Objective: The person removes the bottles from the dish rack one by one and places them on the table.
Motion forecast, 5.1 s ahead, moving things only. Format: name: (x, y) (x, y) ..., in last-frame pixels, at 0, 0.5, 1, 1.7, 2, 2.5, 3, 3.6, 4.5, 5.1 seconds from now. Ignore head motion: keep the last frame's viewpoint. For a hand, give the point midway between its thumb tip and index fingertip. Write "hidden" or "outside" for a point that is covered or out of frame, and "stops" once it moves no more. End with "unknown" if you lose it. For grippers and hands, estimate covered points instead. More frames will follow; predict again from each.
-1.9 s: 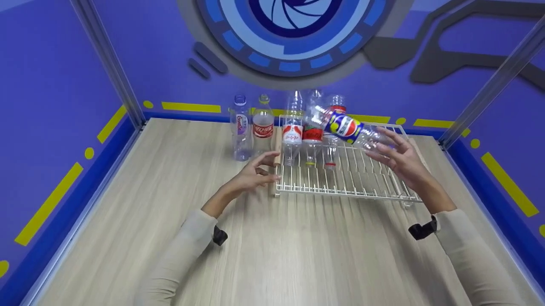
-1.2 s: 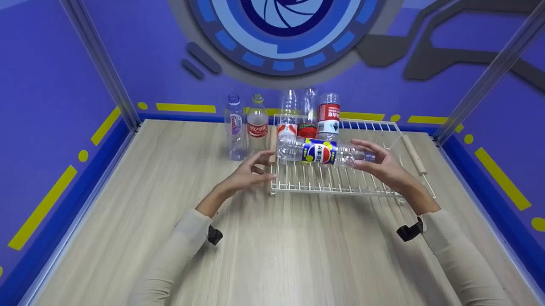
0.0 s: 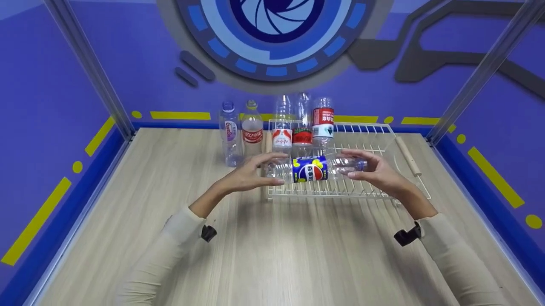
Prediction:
Pepsi bottle with blue label: (313, 168) (308, 170) (298, 169) (265, 153) (250, 148) (218, 128) (195, 136) (204, 143) (210, 139) (209, 139)
left hand: (288, 172) (284, 176) (276, 173) (244, 162) (231, 161) (214, 152) (206, 153) (211, 160) stops
right hand: (349, 167) (343, 170) (339, 169) (371, 156) (394, 151) (405, 153) (411, 158) (412, 163) (413, 162) (418, 167)

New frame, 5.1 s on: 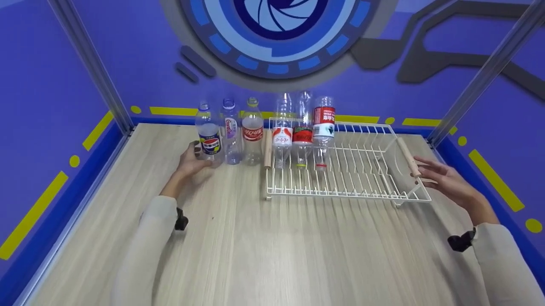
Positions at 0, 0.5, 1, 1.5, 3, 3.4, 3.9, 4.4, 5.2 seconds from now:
Nongfu Spring bottle with red and white label: (324, 127) (324, 127) (324, 127) (324, 127) (324, 127) (324, 126) (328, 125) (334, 121) (352, 106)
left hand: (209, 155) (210, 170) (245, 179) (272, 170) stops
right hand: (419, 168) (420, 169) (420, 162) (404, 145) (330, 149) (329, 146) (339, 141) (350, 138) (378, 124)

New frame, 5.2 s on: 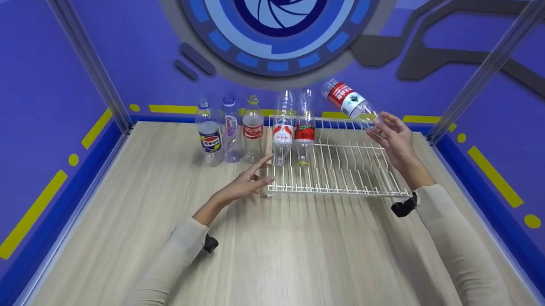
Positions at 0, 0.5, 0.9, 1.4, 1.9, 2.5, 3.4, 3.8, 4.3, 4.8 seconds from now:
Nongfu Spring bottle with red and white label: (353, 103) (336, 125) (324, 142) (316, 157) (306, 165) (305, 170) (253, 148) (221, 130) (182, 124) (160, 137)
left hand: (275, 168) (275, 168) (276, 169) (272, 166) (278, 164) (280, 175) (232, 163) (208, 155) (191, 150) (186, 154)
right hand: (379, 121) (373, 136) (360, 149) (351, 159) (344, 166) (343, 169) (389, 155) (404, 152) (418, 152) (420, 162)

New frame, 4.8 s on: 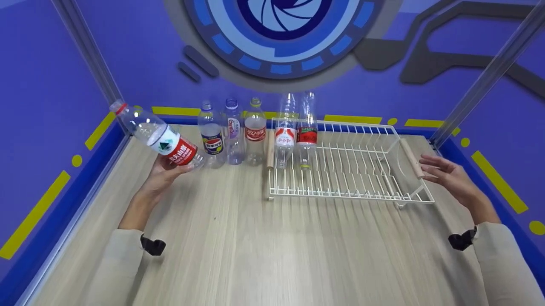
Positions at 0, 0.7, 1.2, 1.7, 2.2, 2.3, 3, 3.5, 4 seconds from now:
Nongfu Spring bottle with red and white label: (163, 139) (187, 147) (186, 148) (188, 141) stops
left hand: (188, 156) (191, 164) (194, 164) (194, 161) (193, 159) (193, 160) (200, 183) (237, 182) (267, 171)
right hand: (423, 167) (422, 168) (420, 169) (421, 170) (421, 170) (421, 170) (423, 169) (427, 164) (409, 142)

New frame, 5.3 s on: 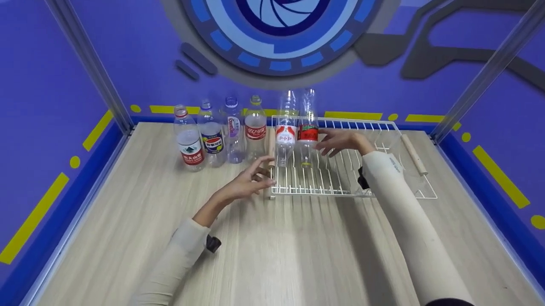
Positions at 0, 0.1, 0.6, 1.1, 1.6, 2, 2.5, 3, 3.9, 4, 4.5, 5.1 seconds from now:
clear bottle with red and black label: (308, 128) (308, 128) (308, 126) (317, 124) (332, 122) (339, 124) (347, 124) (343, 140) (324, 167) (324, 167) (318, 172) (312, 174)
left hand: (277, 173) (277, 173) (277, 173) (277, 172) (277, 173) (277, 173) (277, 172) (277, 172) (275, 171) (274, 172) (283, 180) (287, 181)
right hand: (317, 143) (314, 145) (311, 143) (330, 134) (353, 128) (363, 126) (374, 131) (372, 144) (355, 167) (355, 167) (349, 172) (344, 175)

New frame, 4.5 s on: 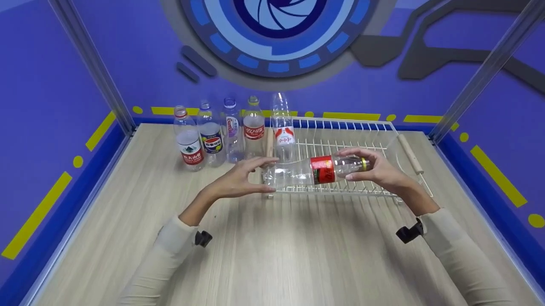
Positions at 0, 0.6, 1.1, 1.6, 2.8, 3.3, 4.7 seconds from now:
clear bottle with red and black label: (314, 171) (308, 173) (290, 167) (267, 167) (206, 146) (170, 145) (162, 144)
left hand: (280, 178) (284, 180) (266, 172) (246, 173) (209, 168) (190, 167) (173, 165)
right hand: (345, 171) (340, 173) (363, 162) (400, 149) (414, 160) stops

